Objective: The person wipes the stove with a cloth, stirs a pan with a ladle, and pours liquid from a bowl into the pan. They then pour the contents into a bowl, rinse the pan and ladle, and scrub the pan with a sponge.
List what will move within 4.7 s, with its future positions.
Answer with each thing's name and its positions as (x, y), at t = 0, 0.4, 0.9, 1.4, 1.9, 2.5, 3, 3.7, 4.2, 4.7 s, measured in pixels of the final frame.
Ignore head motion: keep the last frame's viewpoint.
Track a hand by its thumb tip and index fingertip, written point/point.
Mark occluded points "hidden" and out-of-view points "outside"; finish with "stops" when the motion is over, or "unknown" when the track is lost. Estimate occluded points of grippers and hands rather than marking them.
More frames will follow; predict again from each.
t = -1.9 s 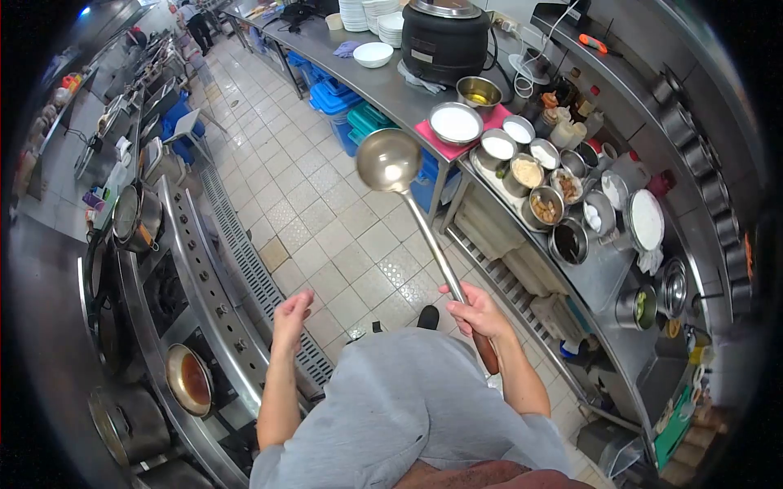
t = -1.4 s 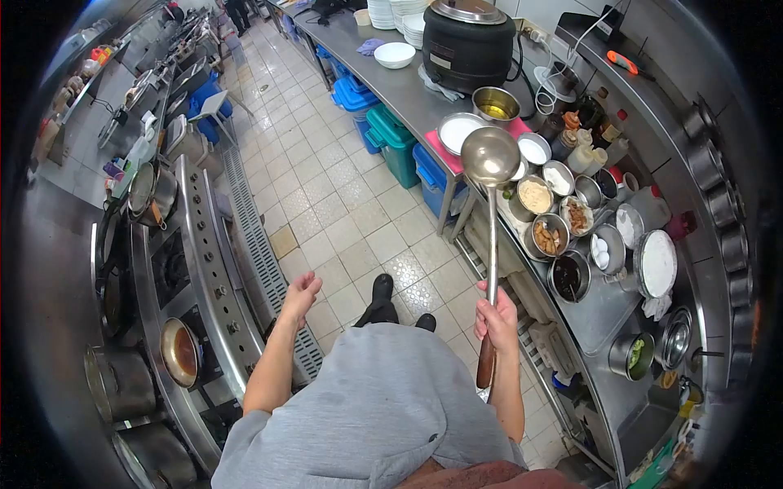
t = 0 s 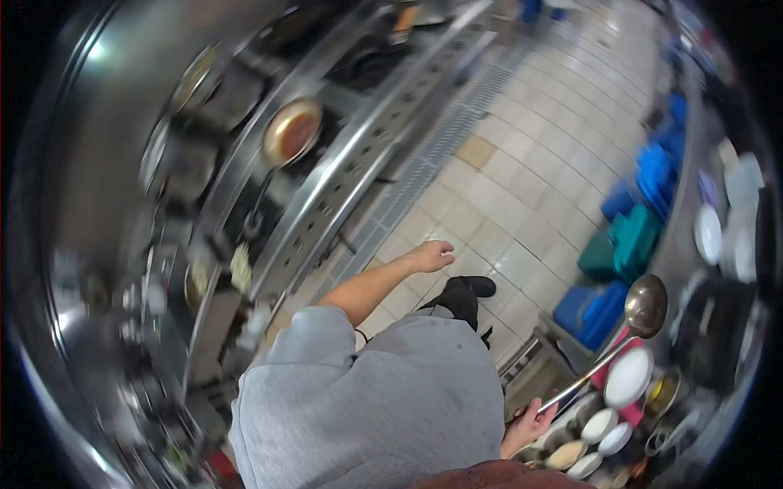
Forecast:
long steel ladle with wooden handle: (601, 362) (541, 336) (521, 321) (497, 317) (492, 313) (484, 310) (481, 309) (524, 345) (586, 434) (588, 435)
metal stove burner knob: (353, 170) (353, 170) (353, 170) (360, 167) (364, 165) (368, 158) (370, 151) (404, 215) stops
left hand: (448, 260)/(445, 250) (381, 286)/(379, 285) (354, 176)/(356, 183) (356, 163)/(361, 171) (363, 165)/(363, 168) (360, 162)/(361, 171) (363, 164)/(361, 168) (406, 206)/(399, 220) (605, 309)/(598, 293) (625, 373)/(619, 359)
right hand: (536, 400)/(555, 392) (511, 393)/(523, 380) (492, 366)/(503, 359) (475, 355)/(485, 351) (471, 349)/(480, 343) (461, 346)/(473, 341) (459, 346)/(470, 340) (470, 385)/(489, 385) (536, 450)/(553, 452) (543, 453)/(562, 455)

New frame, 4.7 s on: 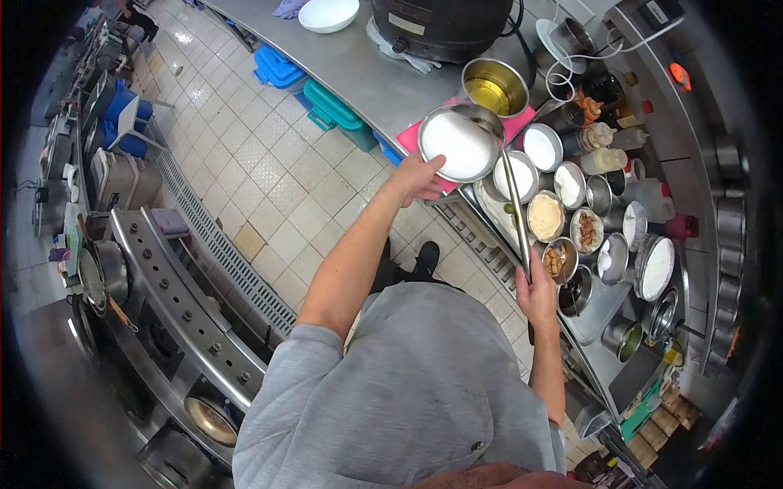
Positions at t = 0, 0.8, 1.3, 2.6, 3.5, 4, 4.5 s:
long steel ladle with wooden handle: (515, 208) (502, 223) (481, 219) (242, 369) (191, 412) (182, 414) (192, 421)
steel bowl of white starch slurry: (459, 144) (458, 145) (413, 155) (221, 417) (202, 445) (199, 447) (207, 455)
left hand: (446, 156)/(434, 155) (443, 169)/(441, 141) (402, 185)/(394, 151) (239, 419)/(226, 409) (215, 442)/(214, 439) (211, 445)/(212, 442) (218, 453)/(217, 449)
right hand: (521, 269)/(531, 245) (491, 284)/(491, 271) (486, 298)/(485, 283) (291, 379)/(278, 362) (199, 390)/(186, 395) (184, 391)/(174, 398) (197, 405)/(186, 410)

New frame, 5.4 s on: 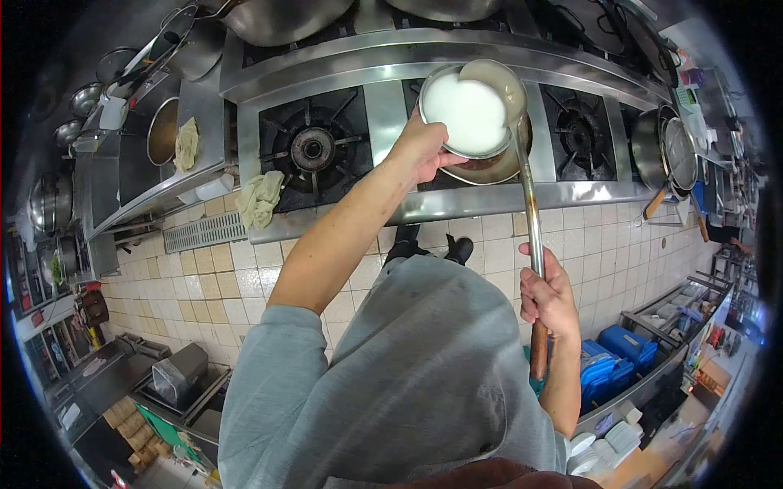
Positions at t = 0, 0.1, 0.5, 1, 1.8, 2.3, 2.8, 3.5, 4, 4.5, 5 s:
long steel ladle with wooden handle: (531, 205) (532, 205) (539, 201) (537, 195) (535, 209) (546, 197) (531, 199) (540, 201) (548, 196) (521, 208) (497, 205)
steel bowl of white starch slurry: (466, 111) (466, 111) (471, 108) (468, 107) (468, 111) (469, 107) (465, 110) (463, 110) (458, 111) (434, 94) (436, 85)
left hand: (452, 138)/(443, 102) (452, 138)/(444, 103) (456, 134)/(447, 103) (452, 133)/(447, 107) (452, 135)/(447, 106) (451, 134)/(446, 107) (447, 136)/(443, 109) (441, 136)/(436, 110) (431, 135)/(429, 108) (407, 119)/(408, 94) (408, 107)/(409, 82)
right hand: (525, 273)/(523, 249) (525, 276)/(524, 252) (531, 277)/(542, 248) (534, 266)/(546, 240) (532, 281)/(527, 263) (534, 280)/(534, 262) (529, 265)/(531, 249) (530, 284)/(529, 268) (533, 280)/(533, 261) (512, 241)/(509, 231) (496, 240)/(489, 234)

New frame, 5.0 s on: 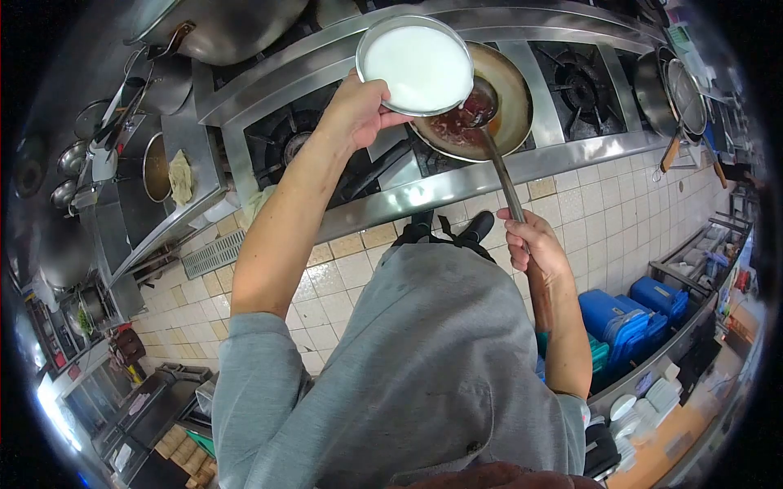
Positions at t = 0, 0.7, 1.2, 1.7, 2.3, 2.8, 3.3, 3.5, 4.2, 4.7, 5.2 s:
long steel ladle with wooden handle: (507, 183) (533, 181) (503, 184) (519, 187) (527, 191) (496, 180) (542, 176) (541, 179) (508, 183) (540, 187) (518, 193)
steel bowl of white starch slurry: (415, 66) (426, 52) (444, 41) (441, 42) (447, 40) (436, 41) (432, 38) (435, 37) (436, 39) (443, 36) (450, 36)
left hand: (390, 96)/(386, 68) (400, 81)/(396, 55) (419, 61)/(418, 50) (419, 64)/(417, 48) (422, 60)/(420, 49) (412, 61)/(411, 50) (405, 58)/(404, 47) (409, 57)/(409, 46) (412, 63)/(408, 44) (417, 64)/(411, 40) (426, 59)/(423, 44)
right hand: (511, 222)/(503, 215) (525, 218)/(523, 209) (507, 218)/(498, 210) (519, 220)/(509, 209) (522, 226)/(519, 214) (505, 211)/(490, 201) (537, 219)/(531, 201) (534, 221)/(531, 207) (518, 215)/(501, 203) (534, 227)/(528, 211) (515, 228)/(507, 216)

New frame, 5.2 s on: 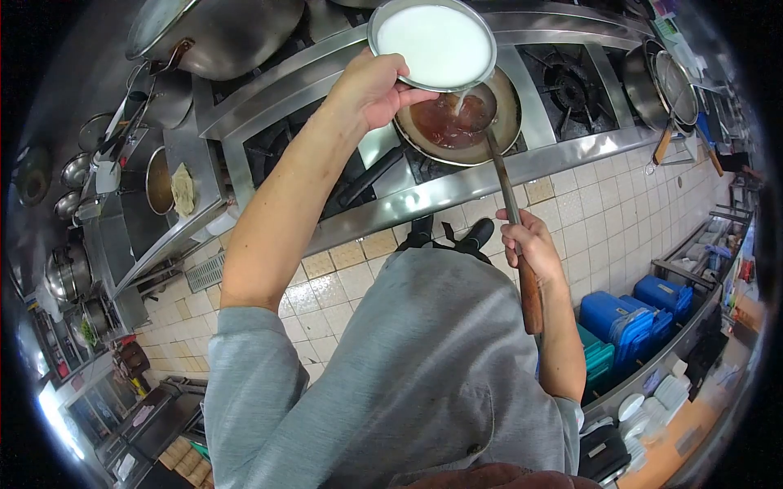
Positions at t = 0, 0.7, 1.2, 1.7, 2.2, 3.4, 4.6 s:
long steel ladle with wooden handle: (508, 193) (524, 178) (515, 191) (490, 182) (528, 177) (517, 188) (500, 179)
steel bowl of white starch slurry: (432, 44) (416, 42) (418, 43) (411, 44) (413, 41) (422, 46) (415, 39)
left hand: (409, 67)/(408, 53) (392, 64)/(395, 55) (394, 66)/(396, 55) (386, 67)/(388, 58) (391, 70)/(392, 50) (401, 71)/(399, 51) (393, 65)/(397, 52)
right hand: (506, 227)/(498, 216) (522, 213)/(513, 199) (516, 228)/(508, 216) (501, 213)/(484, 201) (527, 221)/(518, 200) (514, 225)/(506, 209) (511, 212)/(494, 199)

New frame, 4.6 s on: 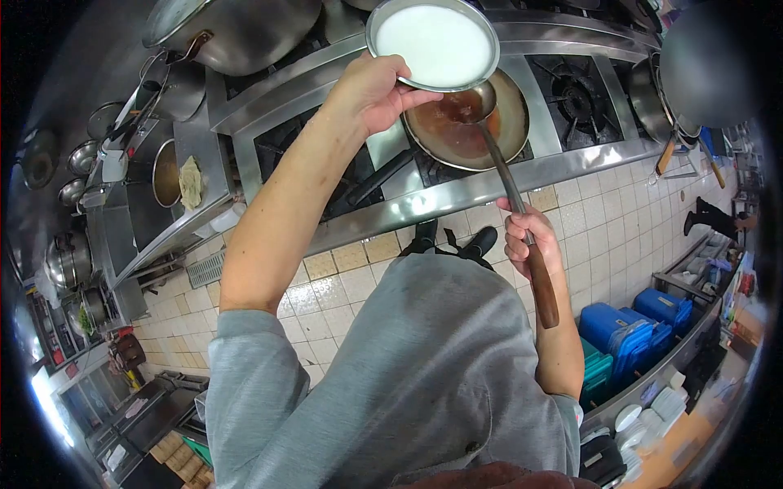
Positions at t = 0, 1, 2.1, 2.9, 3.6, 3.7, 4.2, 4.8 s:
long steel ladle with wooden handle: (508, 183) (502, 198) (506, 197) (530, 190) (519, 196) (514, 196) (508, 194) (536, 187)
right hand: (517, 215)/(501, 202) (513, 231)/(497, 221) (509, 231)/(501, 219) (533, 236)/(522, 213) (521, 233)/(510, 214) (517, 234)/(506, 216) (519, 227)/(503, 212) (536, 244)/(527, 218)

